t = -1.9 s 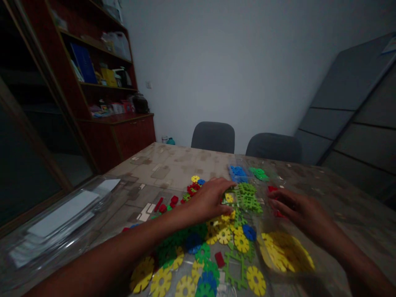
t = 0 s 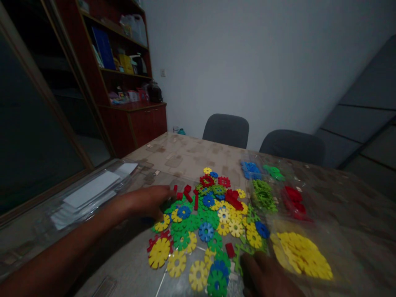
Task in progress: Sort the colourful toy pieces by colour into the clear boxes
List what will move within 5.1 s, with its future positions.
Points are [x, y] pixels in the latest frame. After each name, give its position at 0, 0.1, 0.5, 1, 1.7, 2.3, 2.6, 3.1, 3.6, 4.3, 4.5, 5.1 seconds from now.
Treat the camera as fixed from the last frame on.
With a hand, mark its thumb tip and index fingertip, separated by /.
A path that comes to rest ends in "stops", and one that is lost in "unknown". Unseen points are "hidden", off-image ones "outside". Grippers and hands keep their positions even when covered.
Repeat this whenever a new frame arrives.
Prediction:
bunch of green flower discs: [210, 218] [210, 218] [210, 218] [207, 220] [209, 223] [216, 220] [213, 222] [222, 215] [211, 229] [209, 226] stops
left hand: [158, 220]/[174, 206] [165, 225]/[180, 213] [180, 222]/[192, 211] unknown

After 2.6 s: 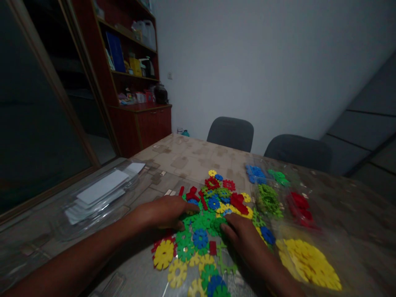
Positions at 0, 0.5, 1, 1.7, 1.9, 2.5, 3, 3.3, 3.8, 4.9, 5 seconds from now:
bunch of green flower discs: [218, 224] [228, 219] [216, 232] [215, 228] [216, 226] [214, 226] [212, 223] [217, 226] [284, 207] [309, 190] [306, 179]
left hand: [179, 230]/[199, 215] [180, 232]/[190, 224] [190, 231]/[191, 228] [193, 232]/[198, 226] [201, 231]/[200, 227] [200, 235]/[205, 224] [206, 228]/[206, 217] [209, 225]/[209, 212] [197, 189]/[197, 189] [199, 200]/[198, 202] [199, 200]/[197, 203]
right hand: [223, 223]/[223, 233] [230, 216]/[232, 226] [222, 238]/[217, 227] [219, 237]/[219, 233] [222, 234]/[223, 231] [222, 234]/[223, 230] [216, 220]/[216, 228] [219, 222]/[220, 228] [289, 206]/[290, 211] [306, 185]/[309, 190] [303, 174]/[304, 178]

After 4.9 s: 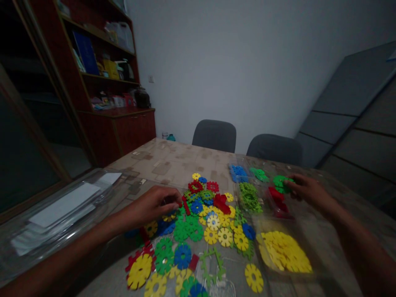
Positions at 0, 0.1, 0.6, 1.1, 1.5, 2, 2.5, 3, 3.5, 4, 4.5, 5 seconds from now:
bunch of green flower discs: [282, 184] [280, 174] [259, 177] stops
green flower disc: [182, 233] [182, 233] [182, 233] [182, 233] [182, 233] [182, 233] [182, 233] [182, 233] [182, 233] [182, 233] [182, 233] [177, 241]
left hand: [179, 206]/[179, 208] [179, 206]/[178, 209] [170, 208]/[173, 206] [165, 228]/[182, 210] [183, 220]/[189, 215] [183, 245]/[188, 226] [173, 231]/[171, 231] [175, 236]/[183, 220] [176, 248]/[186, 222] [166, 247]/[182, 227] [171, 235]/[172, 233] [166, 255]/[182, 237]
right hand: [279, 180]/[282, 184] [277, 169]/[279, 174] [273, 169]/[270, 170] [219, 249]/[212, 244] [222, 240]/[208, 229] [212, 252]/[205, 253] [214, 241]/[210, 248] [216, 238]/[211, 230] [207, 241]/[200, 236] [195, 243]/[193, 228] [196, 242]/[196, 228] [195, 247]/[196, 233]

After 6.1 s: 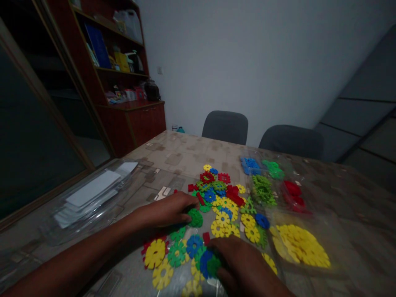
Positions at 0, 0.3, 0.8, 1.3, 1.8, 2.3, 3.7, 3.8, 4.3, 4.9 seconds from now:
bunch of green flower discs: [218, 269] [221, 268] [219, 239] [216, 240] [268, 201] [313, 187] [274, 168] stops
green flower disc: [195, 218] [195, 218] [203, 226] [215, 238] hidden hidden hidden hidden hidden hidden
bunch of red toy sticks: hidden hidden hidden hidden hidden hidden [192, 198] [192, 198] [190, 206] [190, 206]
left hand: [187, 222]/[194, 218] [188, 221]/[193, 219] [197, 230]/[198, 223] [211, 246]/[205, 228] [211, 223]/[210, 220] [205, 212]/[206, 213] [191, 206]/[199, 187] [191, 206]/[199, 193] [183, 211]/[190, 207] [158, 207]/[166, 204]

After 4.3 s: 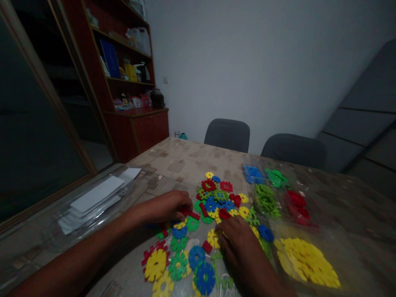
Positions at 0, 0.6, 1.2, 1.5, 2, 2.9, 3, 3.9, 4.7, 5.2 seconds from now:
bunch of red toy sticks: [192, 214] [193, 215] [192, 218] [211, 238] [215, 246] [303, 186] [314, 187] [309, 219] stops
yellow flower disc: hidden hidden hidden hidden hidden [215, 238] [215, 238] [215, 238] [215, 238] [206, 251]
left hand: [185, 220]/[192, 216] [160, 215]/[168, 212] [173, 210]/[179, 209] [188, 215]/[192, 214] [212, 242]/[235, 230] [157, 225]/[168, 216] [159, 223]/[169, 216] [181, 216]/[190, 215] [189, 227]/[200, 222] [206, 263]/[220, 247]
right hand: [222, 236]/[215, 239] [206, 245]/[200, 246] [197, 220]/[193, 224] [209, 223]/[206, 234] [213, 213]/[197, 232] [292, 183]/[291, 190] [300, 182]/[300, 189] [203, 280]/[201, 280] [234, 255]/[221, 245] [261, 282]/[240, 260]

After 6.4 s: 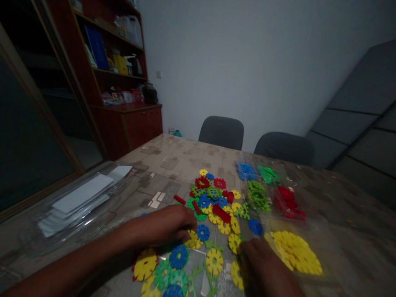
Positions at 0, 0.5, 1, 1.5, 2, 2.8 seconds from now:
bunch of yellow flower discs: [238, 262] [237, 256] [216, 261] [224, 261] [230, 247] [231, 246]
left hand: [189, 238]/[192, 242] [185, 245]/[194, 240] [184, 241]/[196, 238] [190, 246]/[198, 231] [192, 249]/[191, 232] [192, 252]/[197, 237]
right hand: [249, 262]/[236, 254] [241, 273]/[229, 256] [222, 272]/[210, 253] [229, 270]/[226, 263] [234, 260]/[225, 232] [236, 251]/[226, 239]

